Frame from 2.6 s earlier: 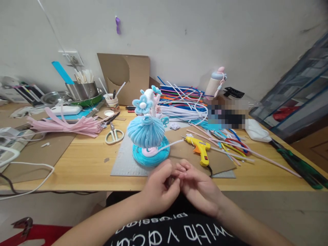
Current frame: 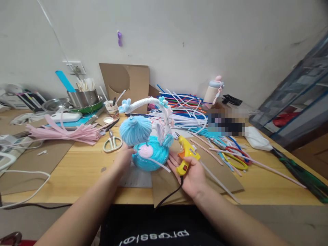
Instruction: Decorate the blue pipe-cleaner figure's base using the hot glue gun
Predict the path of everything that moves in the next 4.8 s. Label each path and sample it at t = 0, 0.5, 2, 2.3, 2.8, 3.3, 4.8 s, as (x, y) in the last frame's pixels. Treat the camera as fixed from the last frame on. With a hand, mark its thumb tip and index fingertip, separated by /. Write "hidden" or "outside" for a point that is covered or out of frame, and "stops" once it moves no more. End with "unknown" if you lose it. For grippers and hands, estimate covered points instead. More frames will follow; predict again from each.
yellow hot glue gun: (187, 152) (202, 164) (192, 164) stops
white pipe cleaner: hidden hidden hidden hidden (237, 66) (246, 159) (174, 169)
left hand: (136, 150)/(140, 143) (145, 156)/(151, 148) (150, 163)/(152, 148) (150, 163)/(151, 149) (150, 164)/(151, 148) (166, 181)/(169, 159) (161, 169)/(168, 167)
right hand: (182, 159)/(179, 152) (200, 167)/(202, 179) (183, 122)/(183, 122) (184, 115)/(185, 116) (230, 72)/(227, 65) (246, 166)/(240, 152) (172, 171)/(169, 170)

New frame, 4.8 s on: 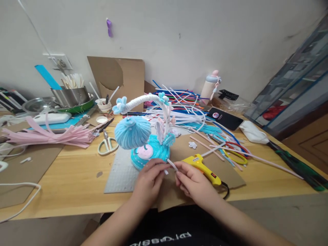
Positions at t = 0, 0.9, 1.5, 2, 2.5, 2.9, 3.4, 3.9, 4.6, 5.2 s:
white pipe cleaner: (177, 169) (172, 166) (171, 166) (170, 166) (192, 195) (194, 196) (194, 197) (195, 204) (193, 201) (193, 208)
right hand: (175, 172)/(172, 171) (172, 170)/(167, 169) (172, 168)/(168, 171) (171, 165)/(173, 176) (169, 168)/(175, 176) (169, 171)/(175, 178) (169, 171)/(176, 179) (171, 174)/(172, 178) (170, 175)/(176, 179) (171, 176)/(174, 181)

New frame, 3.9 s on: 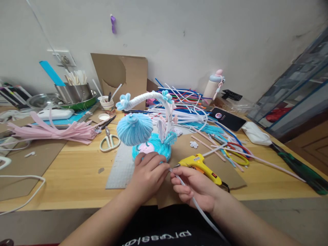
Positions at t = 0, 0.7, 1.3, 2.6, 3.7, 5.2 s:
white pipe cleaner: (195, 202) (192, 199) (192, 206) (189, 211) (194, 211) (235, 239)
right hand: (172, 171)/(172, 176) (170, 173)/(176, 176) (171, 174)/(174, 179) (171, 175)/(169, 181) (170, 174)/(176, 179) (226, 206)/(218, 203)

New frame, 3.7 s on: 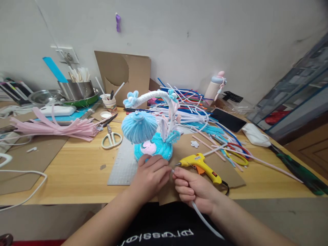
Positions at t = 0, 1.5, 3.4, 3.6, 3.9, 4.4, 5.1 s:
white pipe cleaner: (195, 207) (239, 229) (240, 199) (247, 202) (242, 192) (249, 205) (239, 177)
right hand: (172, 172)/(178, 177) (230, 198)/(221, 198) unknown

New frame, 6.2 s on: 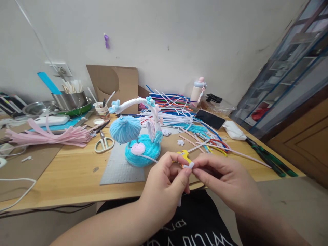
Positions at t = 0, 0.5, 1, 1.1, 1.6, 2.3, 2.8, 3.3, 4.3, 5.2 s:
white pipe cleaner: (191, 166) (190, 169) (206, 201) (206, 202) (212, 190) (222, 197) (215, 196) (213, 204) (242, 170) (213, 205)
left hand: (193, 167)/(186, 168) (191, 172)/(188, 174) (187, 176)/(195, 175) (187, 180)/(197, 174) (186, 179)/(200, 169) (193, 182)/(193, 190) (195, 191)/(197, 190) (190, 191)/(193, 197) (193, 200)/(192, 202) (193, 198)/(192, 202)
right hand: (192, 169)/(189, 173) (190, 167)/(193, 176) (190, 161)/(196, 173) (190, 161)/(196, 173) (190, 175)/(196, 177) (197, 178)/(205, 181) (196, 184)/(204, 195) (196, 188)/(200, 205) (203, 196)/(210, 204) (198, 192)/(204, 204)

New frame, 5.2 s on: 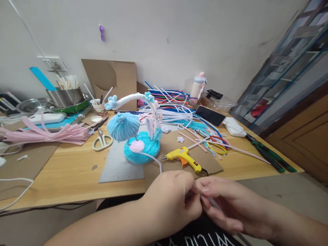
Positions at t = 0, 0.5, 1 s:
white pipe cleaner: (214, 203) (201, 195) (217, 187)
left hand: (194, 196)/(192, 200) (193, 201)/(196, 203) (169, 173)/(171, 169)
right hand: (199, 190)/(205, 202) (206, 200)/(215, 210) (247, 180)/(240, 171)

